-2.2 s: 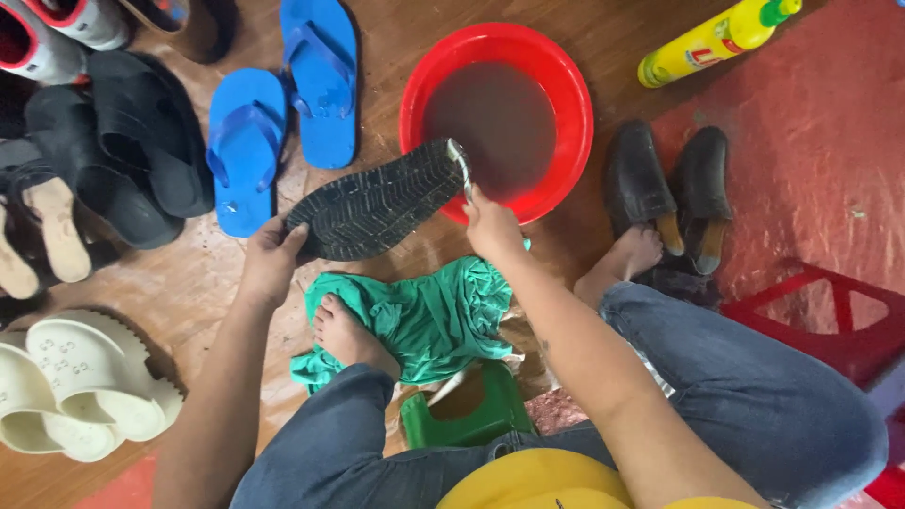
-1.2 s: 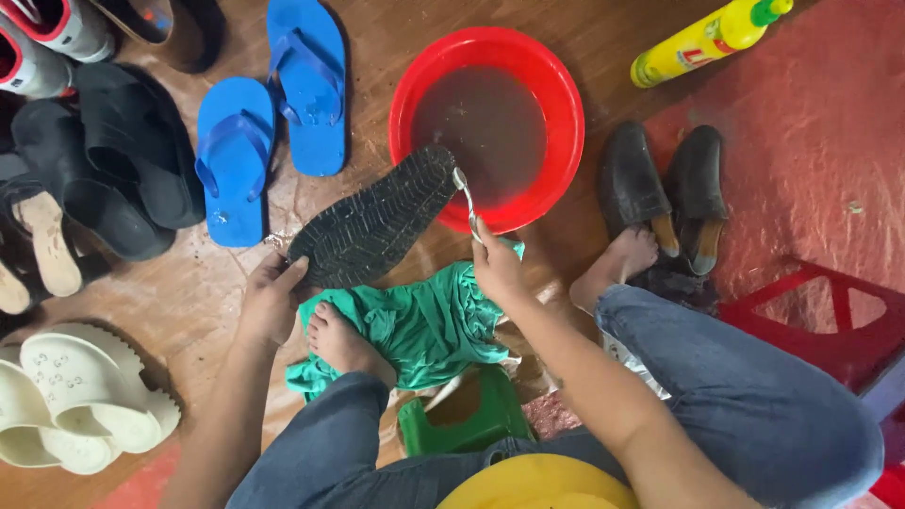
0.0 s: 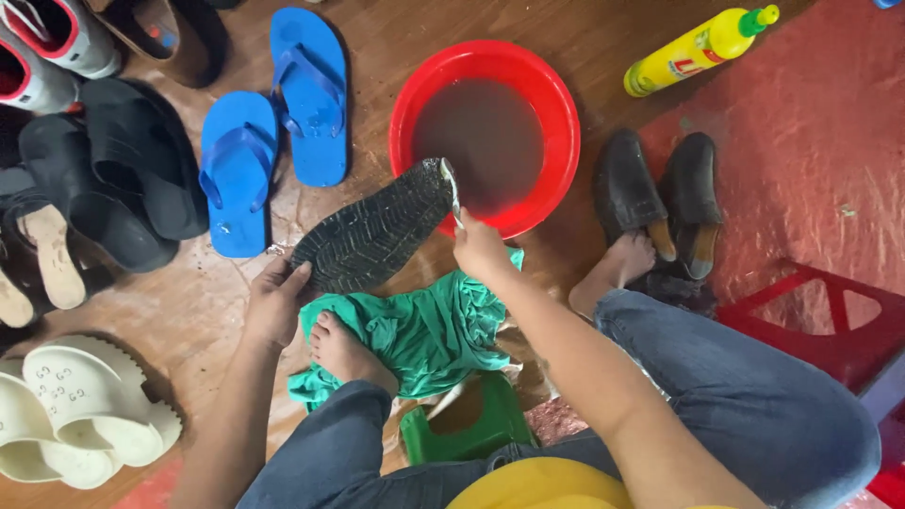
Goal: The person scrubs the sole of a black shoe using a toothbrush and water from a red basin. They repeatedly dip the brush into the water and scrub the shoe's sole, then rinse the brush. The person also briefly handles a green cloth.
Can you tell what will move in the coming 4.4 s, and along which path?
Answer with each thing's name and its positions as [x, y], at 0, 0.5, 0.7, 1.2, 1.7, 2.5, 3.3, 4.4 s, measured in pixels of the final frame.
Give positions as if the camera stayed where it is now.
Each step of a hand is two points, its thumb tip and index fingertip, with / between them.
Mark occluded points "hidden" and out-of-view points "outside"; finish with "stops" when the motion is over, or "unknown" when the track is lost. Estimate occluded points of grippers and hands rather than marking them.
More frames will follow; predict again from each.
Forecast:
white toothbrush: [455, 195] [471, 192] [469, 199] [425, 247] [453, 203] [420, 270] [483, 174] [432, 242]
right hand: [460, 229]/[462, 212] [491, 223]/[482, 206] [489, 230]/[482, 215] [452, 286]/[439, 261] [475, 247]/[467, 218] [451, 309]/[436, 283] [483, 200]/[480, 200] [472, 274]/[454, 247]

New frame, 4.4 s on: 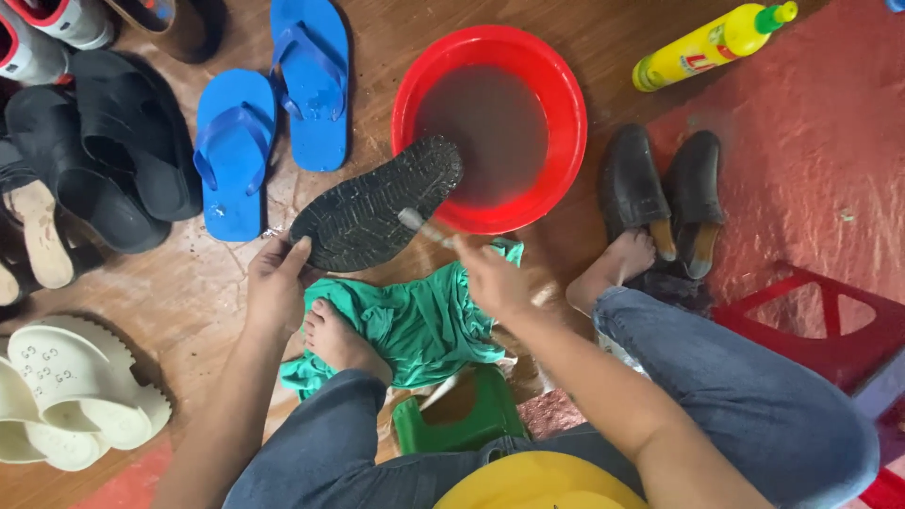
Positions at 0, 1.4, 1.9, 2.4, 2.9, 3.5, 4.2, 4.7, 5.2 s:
white toothbrush: [433, 233] [451, 205] [418, 209] [417, 214] [429, 201] [457, 177] [524, 148] [466, 206] [515, 181]
right hand: [472, 268]/[455, 239] [473, 247]/[464, 212] [451, 249]/[436, 218] [450, 251]/[438, 223] [460, 245]/[448, 211] [477, 228]/[465, 188] [528, 184]/[525, 156] [480, 247]/[471, 212] [505, 208]/[515, 192]

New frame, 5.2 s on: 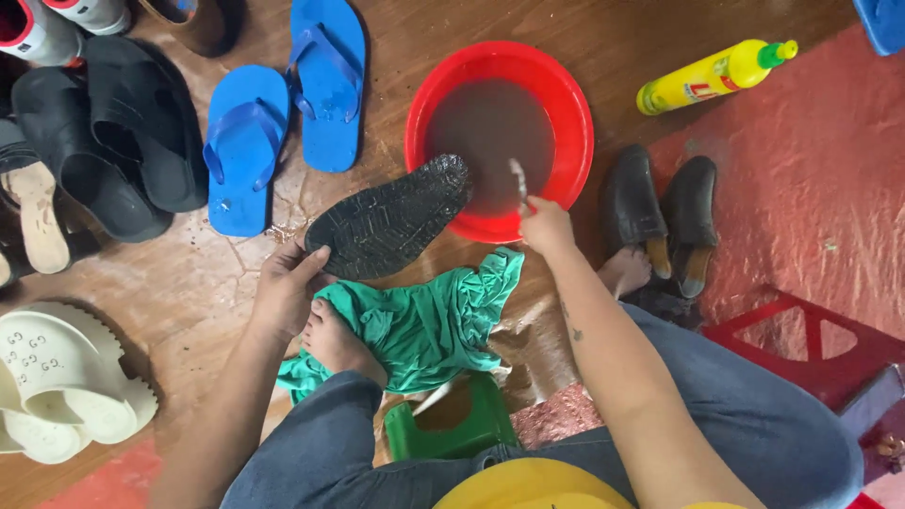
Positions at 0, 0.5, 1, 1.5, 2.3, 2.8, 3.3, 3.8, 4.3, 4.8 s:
white toothbrush: [522, 189] [475, 212] [501, 200] [495, 195] [469, 196] [475, 221] [470, 218] [468, 200] [476, 185] [468, 232]
right hand: [511, 215]/[521, 200] [478, 249]/[474, 225] [492, 251]/[499, 214] [505, 231]/[506, 209] [473, 233]/[470, 205] [482, 265]/[477, 237] [472, 262]/[470, 235] [469, 237]/[468, 214] [489, 212]/[481, 194] [475, 287]/[472, 251]

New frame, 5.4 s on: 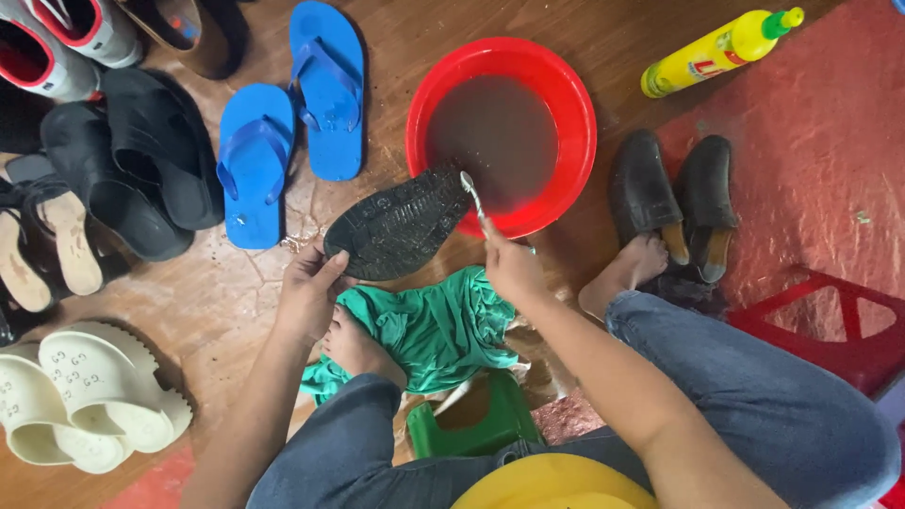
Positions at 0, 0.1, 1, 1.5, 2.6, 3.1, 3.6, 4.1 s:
white toothbrush: [478, 205] [444, 231] [466, 187] [522, 152] [460, 236] [462, 219] [457, 230] [460, 234]
right hand: [486, 247]/[480, 217] [470, 279]/[459, 249] [480, 224]/[475, 204] [527, 177]/[528, 162] [476, 289]/[475, 259] [467, 272]/[470, 252] [467, 284]/[470, 254] [482, 294]/[476, 259]

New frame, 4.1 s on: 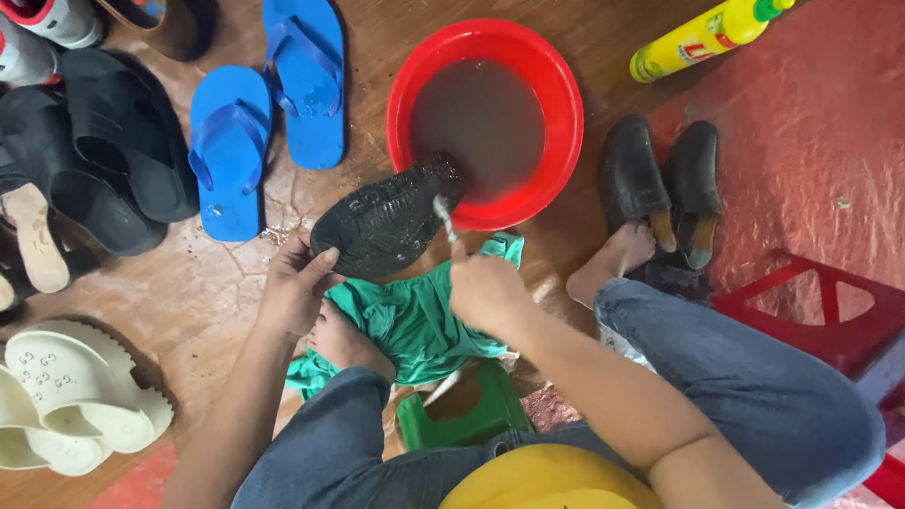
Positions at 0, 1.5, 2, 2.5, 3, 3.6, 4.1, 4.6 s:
white toothbrush: [448, 225] [473, 209] [477, 185] [445, 205] [471, 178] [452, 198] [468, 187] [467, 201]
left hand: [333, 251]/[326, 247] [329, 252]/[324, 248] [304, 253]/[302, 242] [304, 250]/[301, 239] [308, 248]/[302, 236] [307, 250]/[301, 235] [311, 245]/[305, 230] [317, 244]/[312, 234]
right hand: [471, 286]/[465, 250] [497, 244]/[488, 225] [498, 178]/[499, 169] [456, 196]/[466, 179] [484, 169]/[496, 152] [464, 191]/[474, 174] [486, 183]/[497, 171] [489, 250]/[475, 210]

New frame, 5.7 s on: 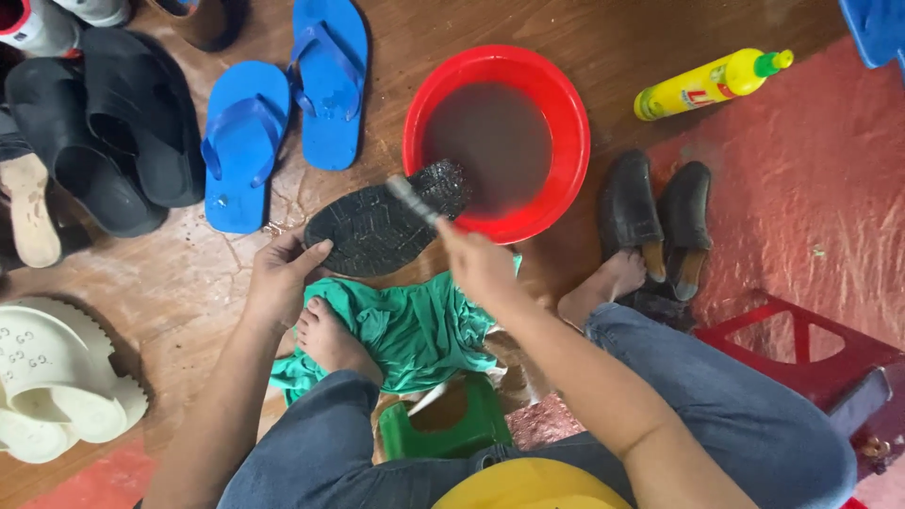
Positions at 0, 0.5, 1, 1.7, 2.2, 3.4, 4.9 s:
black sandal with treaded sole: [385, 222] [385, 225] [386, 219] [402, 236] [392, 218] [383, 206] [373, 201]
white toothbrush: [420, 208] [471, 201] [527, 214] [525, 234] [495, 226] [434, 233] [439, 235]
left hand: [327, 243]/[322, 231] [330, 245]/[324, 235] [313, 227]/[319, 227] [344, 227]/[318, 224] [330, 226]/[307, 220] [300, 212]/[293, 208] [279, 205]/[279, 198]
right hand: [451, 248]/[437, 217] [485, 241]/[479, 211] [527, 252]/[538, 217] [528, 269]/[534, 239] [498, 257]/[503, 235] [436, 276]/[434, 265] [453, 264]/[455, 270]

